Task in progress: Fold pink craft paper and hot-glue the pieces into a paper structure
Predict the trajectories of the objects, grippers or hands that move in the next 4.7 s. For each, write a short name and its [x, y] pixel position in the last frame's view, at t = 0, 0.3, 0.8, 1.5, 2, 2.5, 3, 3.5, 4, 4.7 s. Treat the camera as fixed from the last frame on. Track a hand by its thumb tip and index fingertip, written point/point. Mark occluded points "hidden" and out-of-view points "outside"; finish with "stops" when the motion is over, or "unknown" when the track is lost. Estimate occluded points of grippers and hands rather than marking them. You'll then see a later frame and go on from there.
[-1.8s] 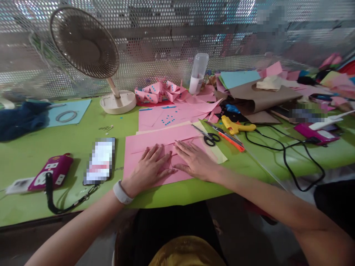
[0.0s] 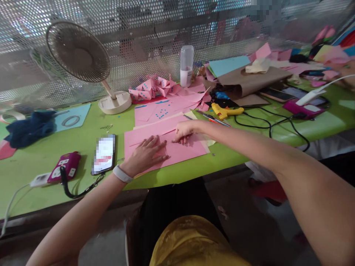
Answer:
folded pink paper piece: [166, 141] [166, 141] [166, 143] [163, 143] [160, 144] [156, 144] [157, 143] [160, 140] stops
left hand: [168, 159]/[167, 142] [168, 160]/[167, 142] [170, 140]/[159, 149] [159, 136]/[151, 142] [154, 150]/[152, 137] [150, 149]/[153, 138] [157, 156]/[159, 141] [161, 162]/[160, 142] [161, 157]/[161, 140] [155, 148]/[163, 144]
right hand: [172, 145]/[179, 144] [177, 141]/[184, 141] [171, 144]/[180, 142] [171, 145]/[181, 142] [167, 153]/[175, 152] [159, 146]/[159, 147] [159, 142]/[163, 143] [163, 137]/[165, 138] [168, 143]/[164, 139] [169, 143]/[164, 141]

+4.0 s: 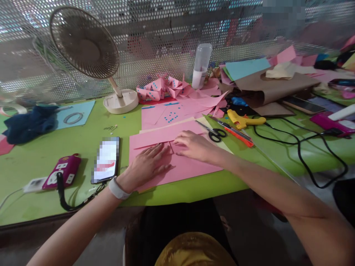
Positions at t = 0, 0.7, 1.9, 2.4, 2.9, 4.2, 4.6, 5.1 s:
left hand: [171, 169]/[170, 148] [164, 158]/[173, 153] [164, 162]/[173, 156] [162, 157]/[170, 153] [165, 157]/[170, 153] [165, 156]/[169, 143] [165, 155]/[168, 147] [164, 154]/[169, 150]
right hand: [178, 152]/[173, 147] [180, 152]/[173, 149] [179, 152]/[174, 148] [179, 152]/[174, 148] [179, 152]/[174, 148] [175, 151]/[172, 149] [168, 147]/[172, 150] [169, 146]/[174, 148]

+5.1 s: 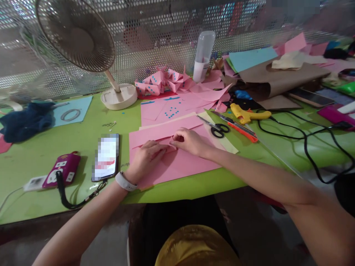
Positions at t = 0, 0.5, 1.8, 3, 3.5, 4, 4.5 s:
left hand: [165, 151]/[170, 146] [166, 155]/[175, 149] [164, 155]/[173, 147] [172, 163]/[175, 148] stops
right hand: [170, 142]/[175, 144] [172, 143]/[172, 139] [181, 142]/[177, 143] stops

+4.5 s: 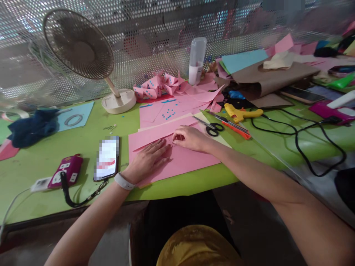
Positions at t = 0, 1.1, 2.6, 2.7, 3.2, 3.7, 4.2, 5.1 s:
left hand: [169, 161]/[172, 146] [169, 162]/[171, 147] [173, 150]/[168, 154] [173, 151]/[166, 154] [160, 158]/[153, 162] [156, 138]/[154, 140] [163, 145]/[163, 144] [167, 152]/[168, 152]
right hand: [176, 142]/[174, 141] [173, 148]/[178, 148] [175, 148]/[178, 147] [174, 148]/[178, 147] [176, 148]/[178, 148] [179, 144]/[177, 142] [185, 142]/[182, 144] [181, 144]/[174, 139]

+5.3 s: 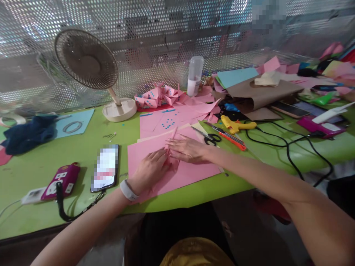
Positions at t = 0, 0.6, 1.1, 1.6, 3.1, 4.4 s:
folded pink paper piece: [171, 157] [172, 158] [173, 160] [173, 163] [173, 161] [178, 161]
left hand: [169, 163]/[171, 156] [170, 168]/[172, 153] [170, 169]/[172, 155] [174, 172]/[174, 159] [173, 167]/[176, 160] [177, 174]/[180, 153]
right hand: [173, 157]/[165, 147] [181, 146]/[175, 134] [184, 152]/[179, 152] [183, 152]/[178, 154] [177, 152]/[177, 152] [180, 147]/[181, 148]

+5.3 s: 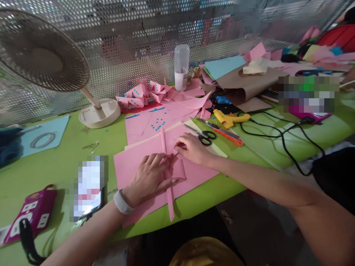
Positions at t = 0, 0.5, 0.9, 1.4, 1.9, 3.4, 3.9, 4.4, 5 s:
left hand: [180, 182]/[177, 157] [179, 181]/[176, 157] [179, 181]/[175, 157] [181, 180]/[175, 156] [180, 179]/[176, 155] [180, 179]/[176, 157] [178, 156]/[166, 161] [178, 159]/[165, 162] [168, 164]/[160, 168]
right hand: [175, 148]/[176, 148] [175, 149]/[177, 148] [177, 148]/[177, 148] [175, 149]/[177, 148] [177, 145]/[178, 146] [177, 157]/[187, 152] stops

